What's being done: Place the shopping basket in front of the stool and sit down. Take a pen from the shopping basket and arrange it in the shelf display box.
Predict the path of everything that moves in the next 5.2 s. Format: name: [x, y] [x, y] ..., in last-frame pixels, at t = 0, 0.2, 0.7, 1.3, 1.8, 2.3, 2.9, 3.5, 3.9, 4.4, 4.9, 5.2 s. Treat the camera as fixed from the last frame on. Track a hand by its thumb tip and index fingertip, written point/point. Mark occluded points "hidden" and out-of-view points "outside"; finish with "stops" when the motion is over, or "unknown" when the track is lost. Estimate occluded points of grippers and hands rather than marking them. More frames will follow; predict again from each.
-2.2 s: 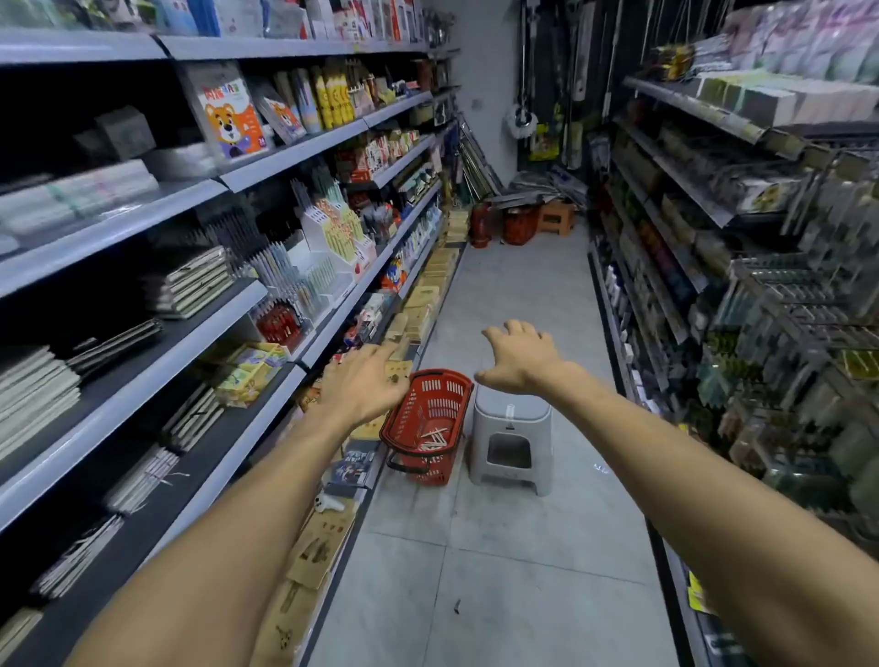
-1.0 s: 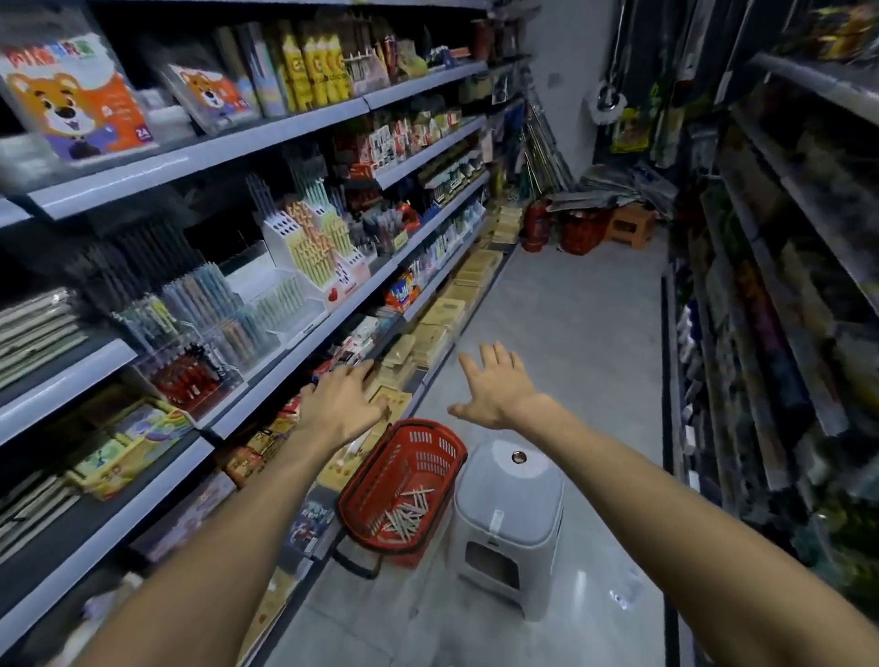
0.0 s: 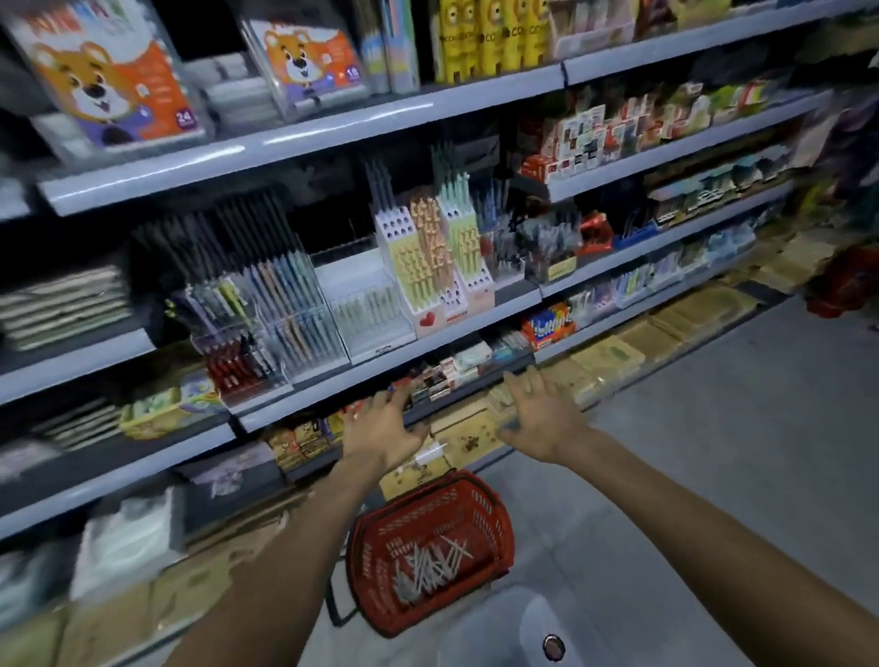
white retractable pen: hidden hidden hidden hidden hidden hidden hidden hidden hidden hidden [403, 529] [404, 509]
white retractable pen: hidden hidden hidden hidden hidden hidden hidden hidden hidden hidden [423, 528] [420, 502]
left hand: [426, 419]/[407, 387] [406, 415]/[390, 383] [353, 391]/[343, 369] [384, 439]/[368, 428] [400, 474]/[382, 454] [404, 517]/[385, 498] [411, 552]/[396, 542] [399, 577]/[390, 573] [411, 584]/[405, 588] [407, 570]/[411, 573] [415, 550]/[414, 544] [410, 523]/[410, 520]
right hand: [492, 426]/[510, 365] [466, 416]/[478, 362] [382, 387]/[390, 347] [407, 436]/[410, 405] [424, 477]/[422, 442] [424, 514]/[424, 475] [439, 545]/[434, 526] [425, 567]/[424, 563] [401, 555]/[413, 557] [418, 552]/[419, 556] [420, 528]/[421, 529] [414, 497]/[424, 494]

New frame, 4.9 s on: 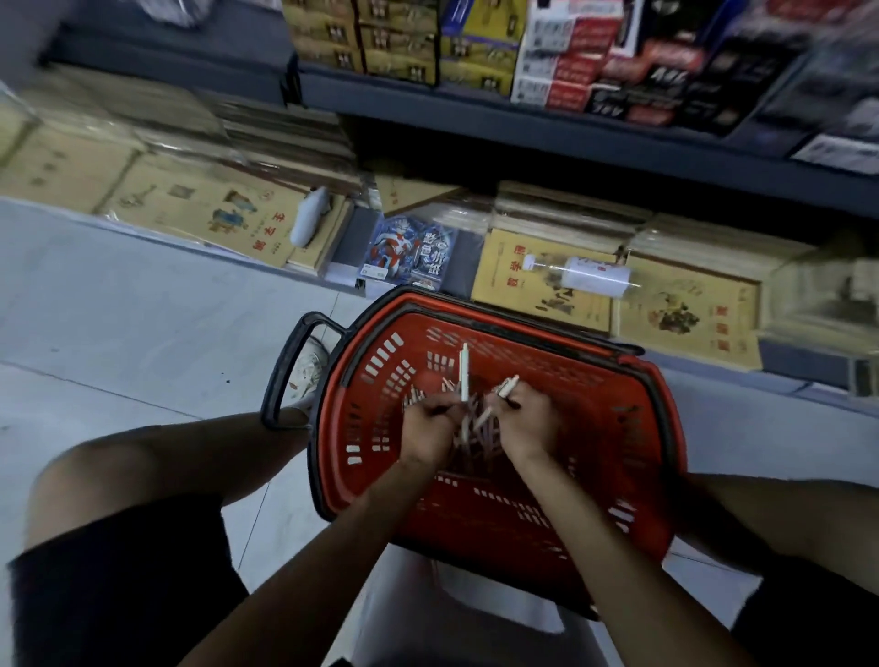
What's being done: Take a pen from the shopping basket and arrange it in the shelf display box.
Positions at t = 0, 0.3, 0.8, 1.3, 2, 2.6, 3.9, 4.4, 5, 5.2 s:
white retractable pen: [464, 374] [496, 365] [667, 230] hidden hidden hidden hidden hidden hidden hidden
white retractable pen: [497, 399] [543, 384] [853, 266] hidden hidden hidden hidden hidden hidden hidden
left hand: [458, 420]/[464, 416] [486, 398]/[491, 392] [625, 270]/[669, 285] unknown
right hand: [493, 396]/[493, 397] [536, 362]/[563, 374] outside/[829, 156] unknown

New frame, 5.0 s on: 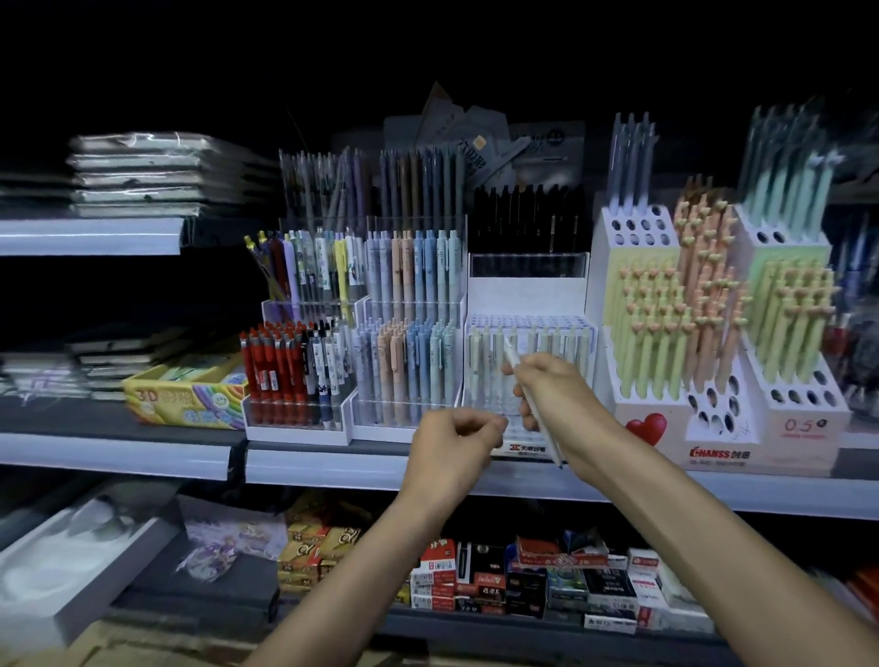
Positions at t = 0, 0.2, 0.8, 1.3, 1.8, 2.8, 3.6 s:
white retractable pen: [533, 404] [530, 398] [522, 371] [494, 343] [487, 358] [487, 366] [487, 366]
left hand: [501, 417]/[507, 435] [526, 412]/[533, 422] [518, 387]/[521, 392] [489, 354]/[494, 362] [479, 381]/[482, 393] [458, 399]/[466, 407] [411, 608]/[382, 491]
right hand: [520, 369]/[504, 375] [518, 364]/[513, 356] [527, 357]/[528, 344] [494, 332]/[497, 325] [488, 361]/[491, 353] [508, 369]/[509, 359] [434, 627]/[505, 476]

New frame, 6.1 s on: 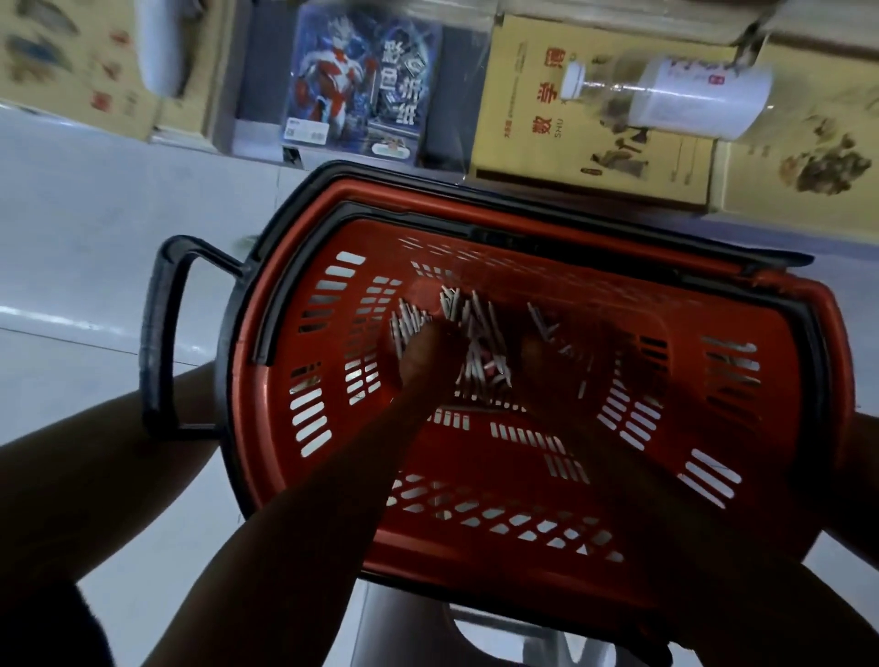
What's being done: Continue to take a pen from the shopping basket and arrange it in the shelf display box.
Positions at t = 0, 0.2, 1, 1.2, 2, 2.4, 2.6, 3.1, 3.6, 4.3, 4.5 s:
white retractable pen: hidden [536, 322] [682, 435] outside hidden hidden hidden hidden hidden hidden hidden
left hand: [457, 332]/[455, 338] [452, 337]/[455, 333] [414, 384]/[483, 409] [395, 505]/[524, 614] unknown

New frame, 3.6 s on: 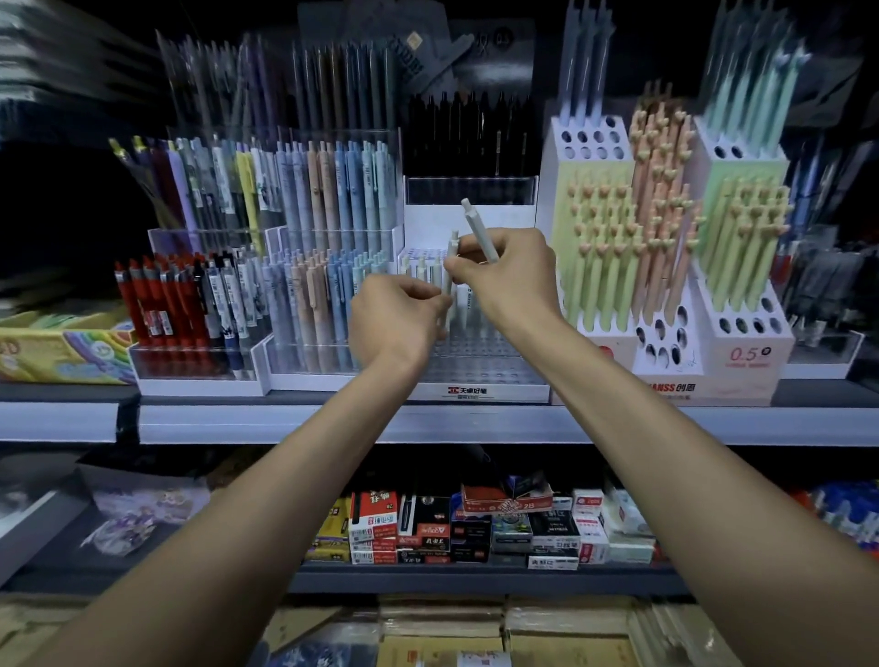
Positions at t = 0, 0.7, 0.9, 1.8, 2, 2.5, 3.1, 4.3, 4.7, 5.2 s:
white retractable pen: [449, 278] [431, 290] [429, 288] stops
white retractable pen: [481, 234] [462, 260] [463, 261] [474, 270] [490, 287] [509, 319] [483, 297] [456, 293] stops
left hand: [445, 294]/[445, 304] [427, 320]/[438, 339] [430, 316]/[438, 325] [432, 319]/[431, 343] [435, 325]/[433, 341] [494, 343]/[497, 380] [480, 325]/[481, 324] [444, 321]/[445, 331] [444, 318]/[440, 327] [440, 327]/[441, 341]
right hand: [451, 260]/[454, 254] [432, 285]/[441, 278] [431, 283]/[441, 278] [428, 292]/[456, 291] [439, 310]/[458, 311] [490, 280]/[465, 280] [483, 274]/[481, 257] [446, 294]/[459, 284] [447, 291]/[459, 283] [449, 299]/[462, 293]

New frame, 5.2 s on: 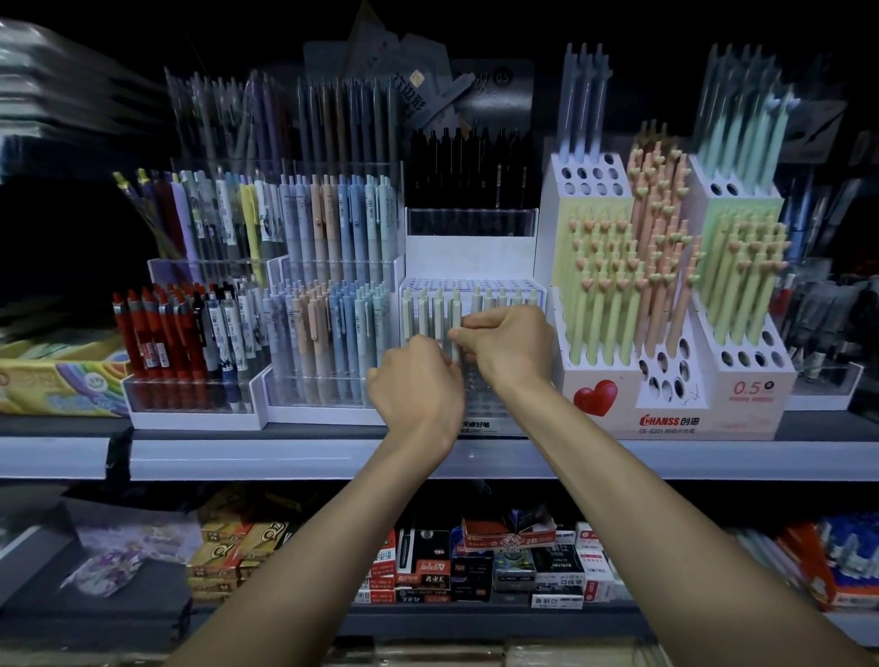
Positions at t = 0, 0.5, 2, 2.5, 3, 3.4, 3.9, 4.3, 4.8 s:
left hand: [442, 359]/[443, 372] [415, 387]/[426, 378] outside outside outside outside outside outside outside
right hand: [451, 330]/[464, 324] [476, 332]/[492, 332] outside unknown

